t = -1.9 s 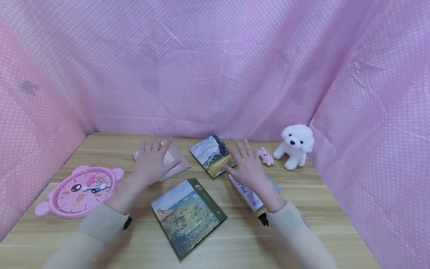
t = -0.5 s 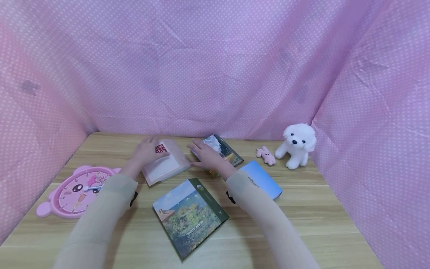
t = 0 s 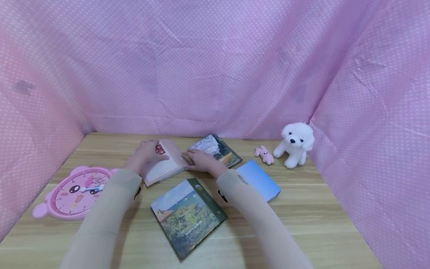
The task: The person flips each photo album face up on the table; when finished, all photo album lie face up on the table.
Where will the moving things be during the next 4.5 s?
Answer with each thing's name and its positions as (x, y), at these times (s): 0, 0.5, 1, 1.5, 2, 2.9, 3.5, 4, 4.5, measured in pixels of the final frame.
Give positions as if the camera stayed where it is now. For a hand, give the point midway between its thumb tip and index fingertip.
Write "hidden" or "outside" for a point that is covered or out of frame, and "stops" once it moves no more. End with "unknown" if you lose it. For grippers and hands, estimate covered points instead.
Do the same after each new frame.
pale pink photo album with red characters: (161, 161) (161, 160) (161, 160) (162, 160) (165, 158) (173, 150) (176, 148) (172, 149) (166, 153)
left hand: (160, 149) (159, 150) (158, 148) (158, 145) (156, 141) (156, 133) (160, 129) (159, 130) (152, 134)
right hand: (180, 162) (179, 163) (178, 161) (179, 159) (181, 152) (180, 145) (180, 148) (176, 150) (174, 160)

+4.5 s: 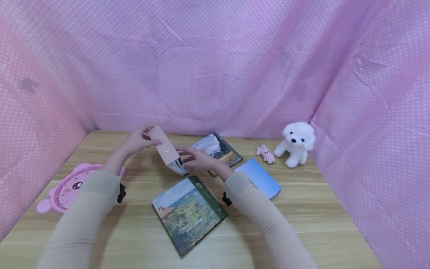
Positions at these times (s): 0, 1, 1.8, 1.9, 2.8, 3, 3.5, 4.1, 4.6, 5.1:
pale pink photo album with red characters: (167, 151) (166, 155) (167, 159) (167, 160) (162, 163) stops
left hand: (154, 133) (147, 143) (149, 150) (149, 150) (141, 158) (144, 156) (163, 144) (186, 143) (199, 149) (203, 150)
right hand: (175, 158) (178, 164) (179, 166) (179, 166) (181, 167) (187, 162) (204, 154) (226, 150) (235, 154) (233, 154)

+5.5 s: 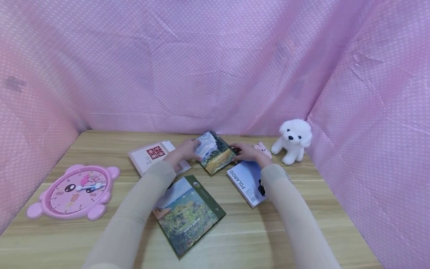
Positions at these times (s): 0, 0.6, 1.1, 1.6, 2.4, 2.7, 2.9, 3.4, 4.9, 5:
photo album with wheat field and clouds painting: (214, 152) (214, 152) (215, 152) (213, 152) (211, 149) (212, 141) (213, 137) (216, 138) (210, 144) (209, 145)
left hand: (199, 151) (199, 150) (198, 145) (198, 140) (199, 130) (198, 122) (198, 118) (200, 121) (195, 128) (195, 129)
right hand: (229, 153) (229, 151) (229, 150) (227, 150) (220, 147) (222, 142) (223, 140) (225, 140) (217, 152) (217, 153)

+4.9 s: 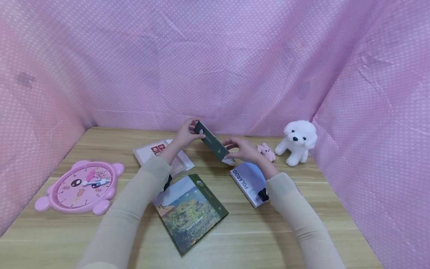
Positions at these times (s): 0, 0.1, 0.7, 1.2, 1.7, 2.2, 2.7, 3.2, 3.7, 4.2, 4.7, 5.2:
photo album with wheat field and clouds painting: (214, 143) (214, 144) (213, 147) (215, 150) (216, 151) stops
left hand: (200, 127) (200, 128) (199, 133) (201, 139) (201, 142) (200, 144) (197, 148) (196, 156) (197, 173) (189, 185) stops
right hand: (221, 151) (221, 152) (222, 156) (222, 157) (221, 159) (221, 160) (222, 163) (224, 168) (219, 184) (217, 210) (213, 212) (213, 211)

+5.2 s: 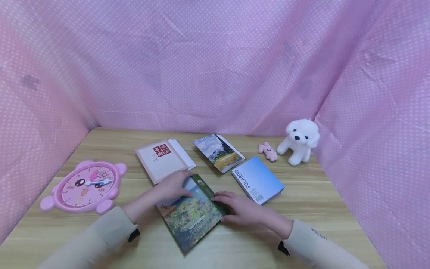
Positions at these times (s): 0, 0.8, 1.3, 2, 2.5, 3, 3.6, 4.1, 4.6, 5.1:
green photo album with coastal garden painting: (192, 211) (193, 210) (197, 206) (204, 196) (209, 186) (213, 180) (208, 182) (204, 184) (199, 189) (199, 193)
left hand: (192, 185) (192, 182) (192, 177) (194, 172) (195, 163) (197, 160) (192, 160) (188, 163) (182, 170) (180, 174)
right hand: (214, 211) (214, 209) (217, 204) (217, 198) (219, 192) (220, 191) (216, 195) (214, 195) (210, 206) (210, 208)

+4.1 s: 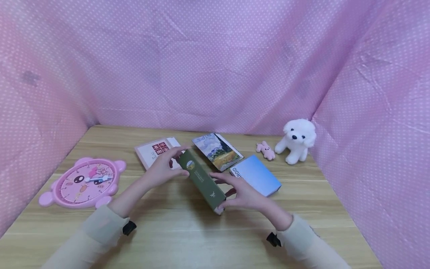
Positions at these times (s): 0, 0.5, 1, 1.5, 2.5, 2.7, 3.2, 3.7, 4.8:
green photo album with coastal garden painting: (203, 182) (198, 186) (197, 190) (197, 196) (193, 203) (192, 205) stops
left hand: (187, 161) (181, 168) (179, 172) (178, 175) (171, 191) (170, 194) (168, 196) (170, 193) (221, 166)
right hand: (212, 192) (208, 203) (208, 205) (208, 207) (203, 213) (203, 215) (199, 219) (203, 216) (253, 184)

